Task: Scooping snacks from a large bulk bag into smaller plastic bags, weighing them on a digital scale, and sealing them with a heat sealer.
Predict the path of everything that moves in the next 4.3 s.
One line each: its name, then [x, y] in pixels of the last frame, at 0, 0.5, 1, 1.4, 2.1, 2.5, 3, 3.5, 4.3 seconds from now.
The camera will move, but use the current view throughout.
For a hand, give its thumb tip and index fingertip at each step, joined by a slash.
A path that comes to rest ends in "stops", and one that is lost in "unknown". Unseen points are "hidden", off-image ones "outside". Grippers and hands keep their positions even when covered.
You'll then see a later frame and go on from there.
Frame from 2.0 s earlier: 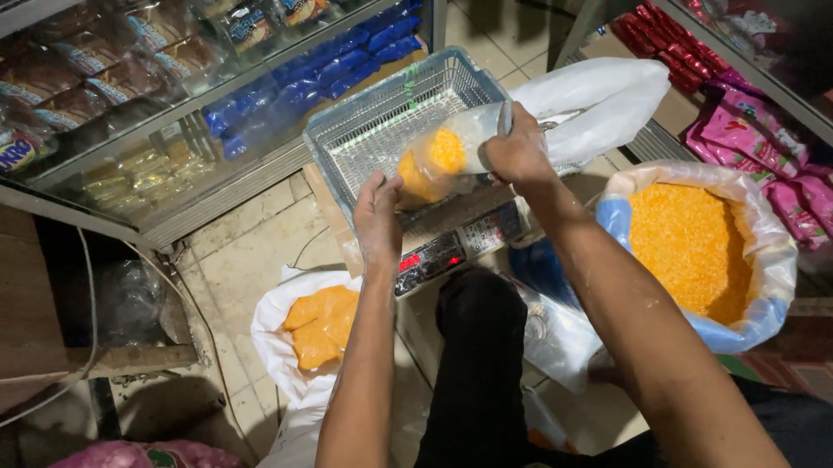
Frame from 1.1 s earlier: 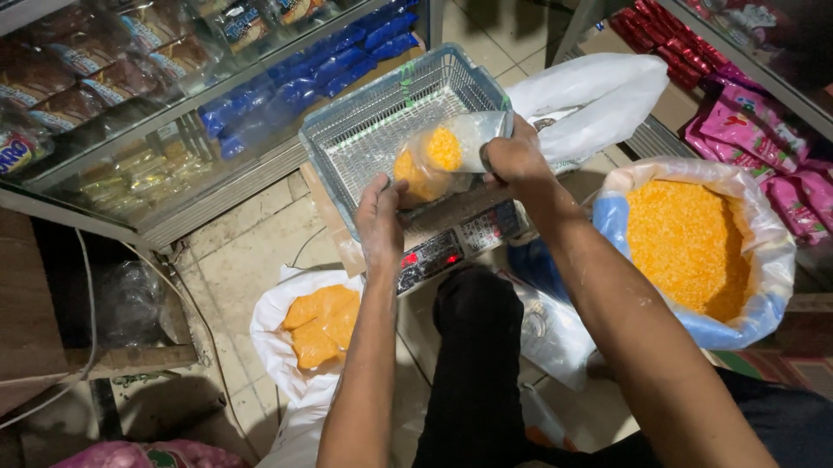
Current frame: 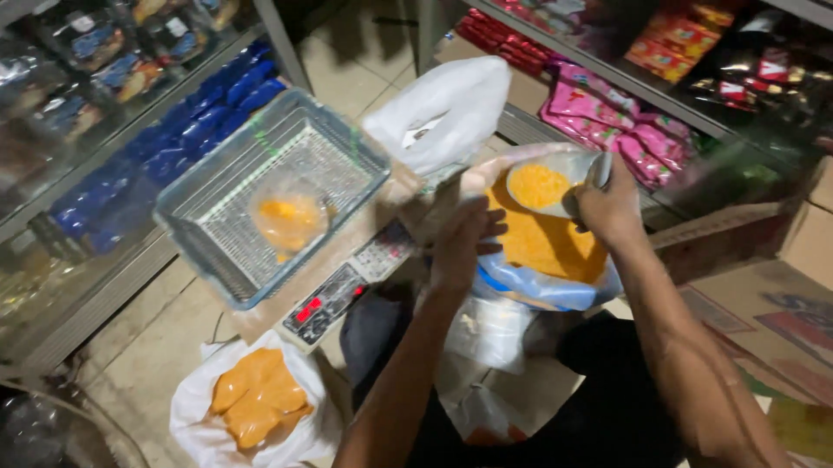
metal scoop: [552, 189] [553, 183] [312, 179] [264, 190] [300, 189] [318, 183] [320, 182] [325, 186] [460, 170]
left hand: [481, 214]/[484, 201] [467, 236]/[471, 226] [260, 263]/[249, 252] [278, 239]/[277, 228] [272, 232]/[263, 219] [240, 257]/[238, 244] [242, 267]/[241, 248] [248, 262]/[251, 244] [386, 204]/[393, 199]
right hand: [577, 192]/[586, 169] [580, 188]/[584, 157] [340, 173]/[330, 143] [269, 178]/[263, 186] [315, 205]/[312, 178] [338, 185]/[338, 155] [343, 180]/[346, 155] [346, 189]/[356, 158] [477, 184]/[488, 158]

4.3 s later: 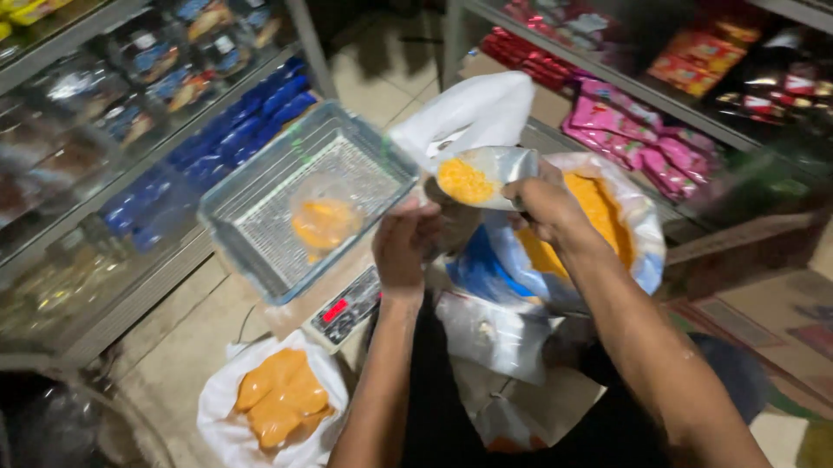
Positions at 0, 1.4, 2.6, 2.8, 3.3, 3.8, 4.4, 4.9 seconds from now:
metal scoop: [485, 178] [351, 186] [339, 193] [344, 189] [347, 190] [347, 190] [358, 189] [378, 177]
left hand: [415, 208]/[421, 204] [301, 257]/[290, 251] [287, 241]/[279, 233] [274, 247]/[269, 238] [273, 252]/[271, 240] [275, 249]/[275, 238] [279, 245]/[278, 233] [279, 228]/[274, 210]
right hand: [502, 191]/[513, 167] [371, 172]/[373, 152] [353, 205]/[351, 182] [357, 195]/[358, 173] [365, 187]/[365, 167] [368, 192]/[367, 168] [378, 198]/[393, 169] [396, 191]/[413, 167]

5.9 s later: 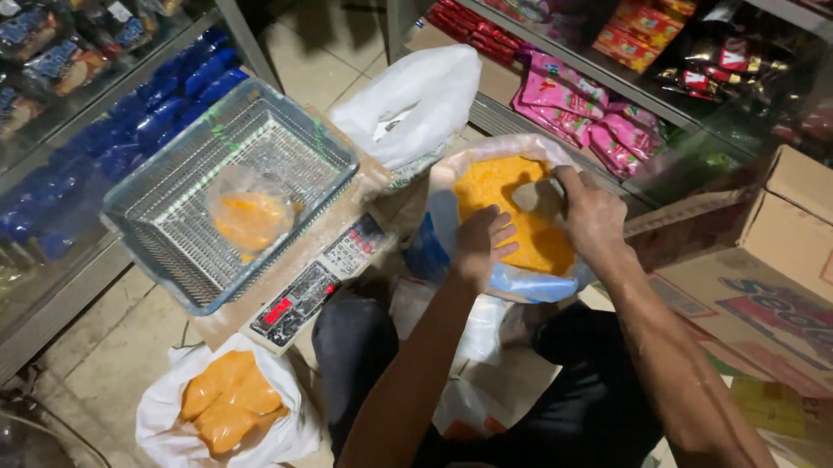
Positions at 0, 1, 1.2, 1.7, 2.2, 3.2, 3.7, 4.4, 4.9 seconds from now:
metal scoop: [539, 196] [386, 167] [440, 176] [513, 210] [504, 218] [518, 219] stops
small clear plastic bag of orange crumbs: [250, 213] [250, 213] [250, 213] [250, 213] [250, 213] [265, 218] [245, 220] [238, 221] [227, 226]
left hand: [491, 207]/[493, 207] [328, 222]/[344, 209] [383, 219]/[394, 210] [496, 228]/[503, 224] [448, 240]/[449, 239] [229, 204]/[251, 220] [212, 203]/[217, 203] [190, 210]/[190, 205] [165, 210]/[178, 221]
right hand: [560, 213]/[557, 173] [410, 170]/[418, 145] [471, 169]/[476, 153] [534, 216]/[523, 201] [507, 212]/[510, 181] [246, 190]/[249, 193] [218, 176]/[232, 191] [230, 172]/[224, 159] [220, 171]/[230, 169]

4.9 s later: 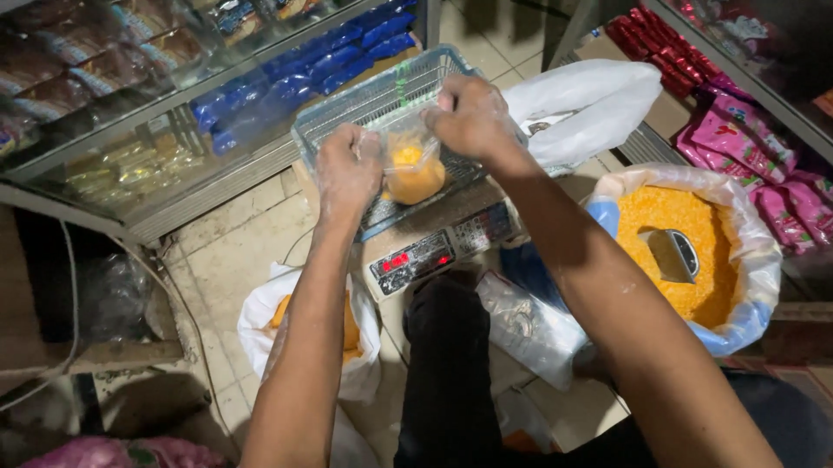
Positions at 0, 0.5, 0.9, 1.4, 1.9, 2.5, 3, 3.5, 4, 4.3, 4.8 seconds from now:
left hand: [370, 136]/[375, 149] [374, 151]/[380, 145] [372, 153]/[370, 143] [382, 147]/[389, 146] [358, 121]/[368, 133] [357, 127]/[357, 113] [341, 128]/[358, 127] [352, 126]/[362, 115] [378, 131]/[367, 122] [360, 141]/[365, 122] [347, 122]/[364, 129]
right hand: [426, 116]/[442, 116] [444, 143]/[447, 117] [447, 178]/[452, 172] [447, 119]/[439, 110] [413, 102]/[431, 75] [426, 110]/[425, 87] [437, 95]/[430, 88] [441, 103]/[437, 90] [416, 91]/[435, 88] [437, 97]/[435, 74] [430, 138]/[412, 72]

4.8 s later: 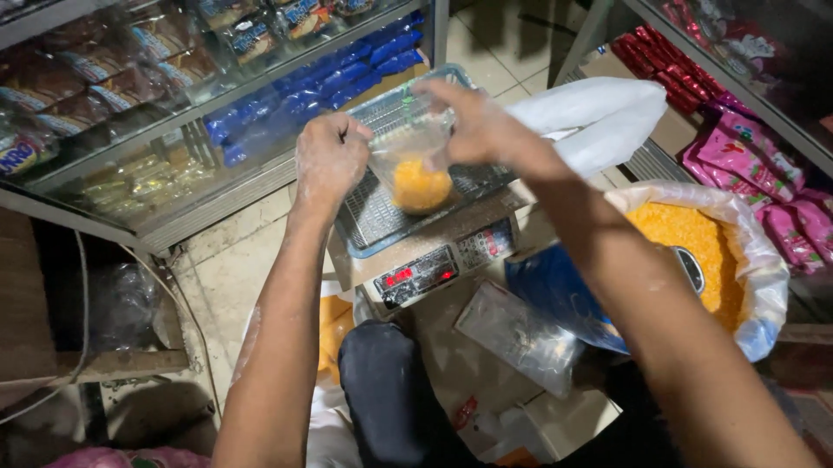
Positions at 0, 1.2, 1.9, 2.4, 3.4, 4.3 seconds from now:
small clear plastic bag of orange crumbs: [418, 173] [413, 191] [421, 182] [425, 178] [428, 174] [407, 187]
left hand: [349, 144]/[365, 149] [389, 185]/[400, 189] [403, 168]/[398, 156] [414, 162]/[415, 147] [415, 159]/[421, 162] [387, 148]/[384, 145]
right hand: [429, 159]/[412, 95] [424, 171]/[423, 147] [416, 178]/[424, 144] [432, 175]/[446, 155] [422, 173]/[432, 175] [387, 180]/[395, 178]

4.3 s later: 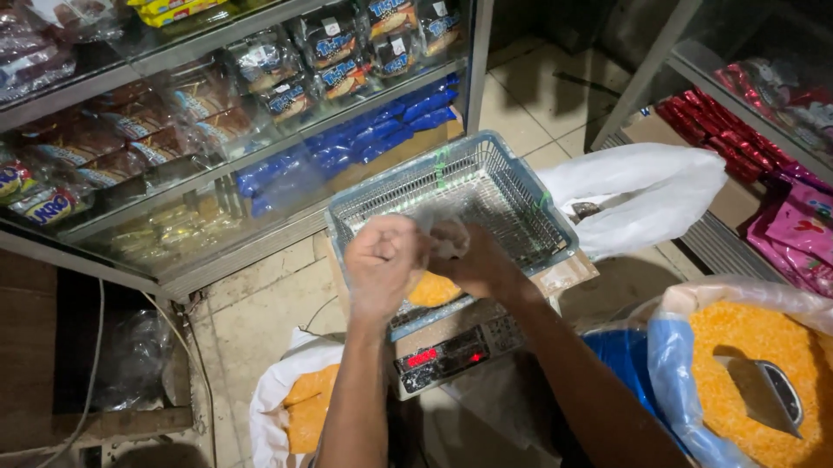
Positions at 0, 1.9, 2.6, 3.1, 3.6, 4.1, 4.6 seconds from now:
small clear plastic bag of orange crumbs: [435, 273] [412, 284] [412, 262] [421, 259] [457, 273] [450, 294] [461, 277]
left hand: [415, 232]/[412, 227] [438, 254]/[439, 255] [435, 252]/[432, 259] [450, 266]/[443, 247] [455, 261]/[448, 261] [450, 242]/[459, 257] [468, 262]/[457, 263]
right hand: [412, 262]/[421, 259] [475, 266]/[401, 261] [421, 256]/[411, 241] [428, 260]/[413, 253] [484, 214]/[485, 205] [441, 266]/[429, 257] [483, 242]/[465, 235]

